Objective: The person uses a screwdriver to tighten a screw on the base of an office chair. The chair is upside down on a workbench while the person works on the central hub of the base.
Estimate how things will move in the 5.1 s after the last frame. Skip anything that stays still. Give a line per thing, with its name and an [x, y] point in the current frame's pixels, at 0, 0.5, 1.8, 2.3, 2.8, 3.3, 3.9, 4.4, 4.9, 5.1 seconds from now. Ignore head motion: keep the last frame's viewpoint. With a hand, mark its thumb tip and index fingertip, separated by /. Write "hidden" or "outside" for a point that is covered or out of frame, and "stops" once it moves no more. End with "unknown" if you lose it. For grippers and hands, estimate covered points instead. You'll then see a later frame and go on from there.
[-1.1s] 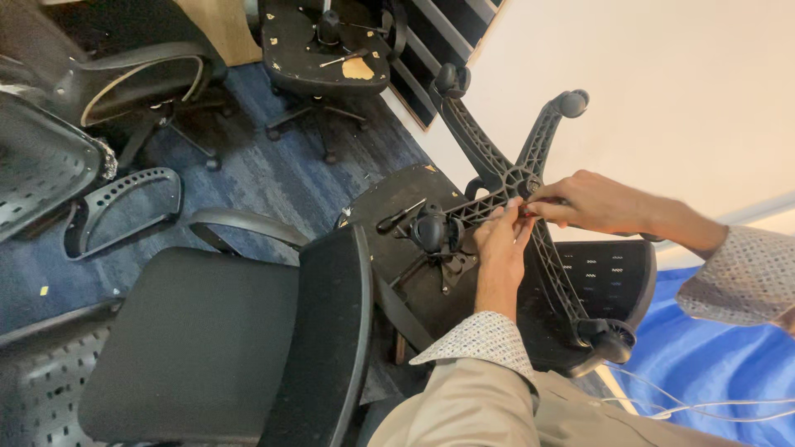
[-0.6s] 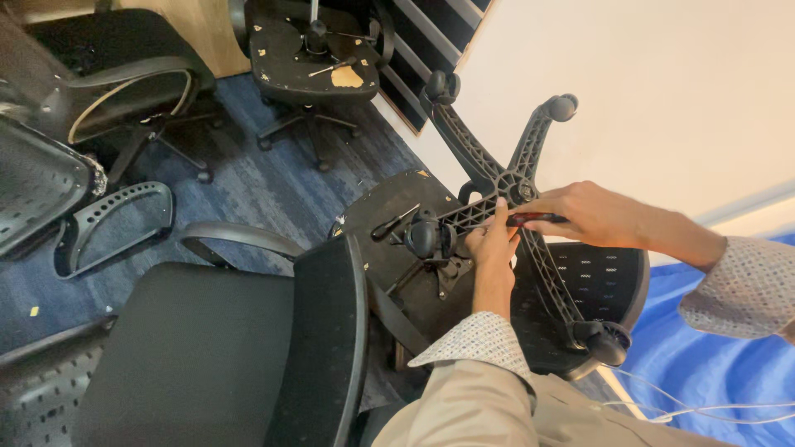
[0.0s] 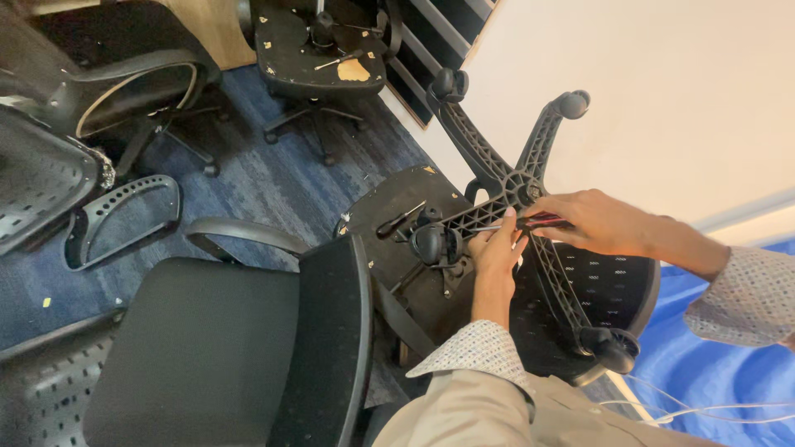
left hand: [515, 215]/[514, 221] [519, 216]/[518, 230] [515, 213]/[510, 221] [522, 213]/[512, 219] [517, 210]/[505, 210] [517, 211]/[505, 208] [522, 210]/[510, 207] [517, 208]/[508, 212] [518, 208]/[516, 223] [520, 208]/[505, 205]
right hand: [540, 239]/[530, 218] [540, 245]/[535, 216] [543, 242]/[531, 214] [541, 220]/[550, 216] [534, 210]/[539, 228] [537, 207]/[549, 222] [535, 209]/[561, 230] [548, 226]/[540, 216] [547, 237]/[532, 215] [534, 212]/[545, 232]

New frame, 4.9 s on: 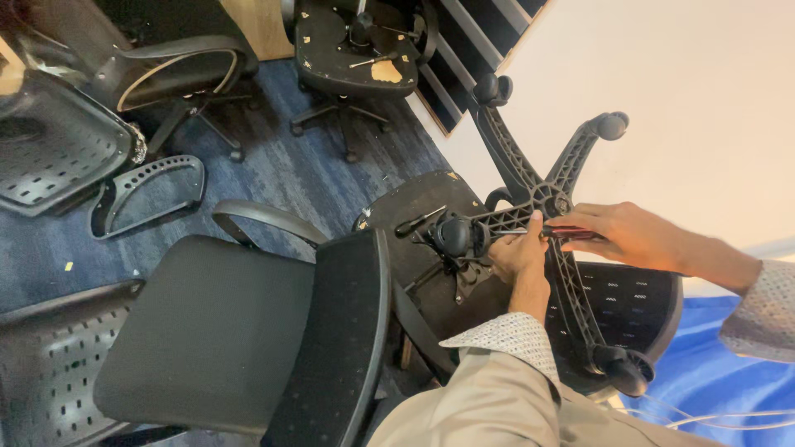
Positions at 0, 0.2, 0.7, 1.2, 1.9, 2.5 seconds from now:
left hand: [539, 219]/[535, 234] [541, 218]/[525, 214] [537, 212]/[533, 218] [534, 214]/[528, 231] [536, 211]/[534, 218] [540, 215]/[533, 220]
right hand: [569, 249]/[555, 225] [557, 223]/[566, 245] [572, 233]/[558, 220] [567, 246]/[550, 221] [554, 235]/[547, 218] [556, 244]/[546, 222]

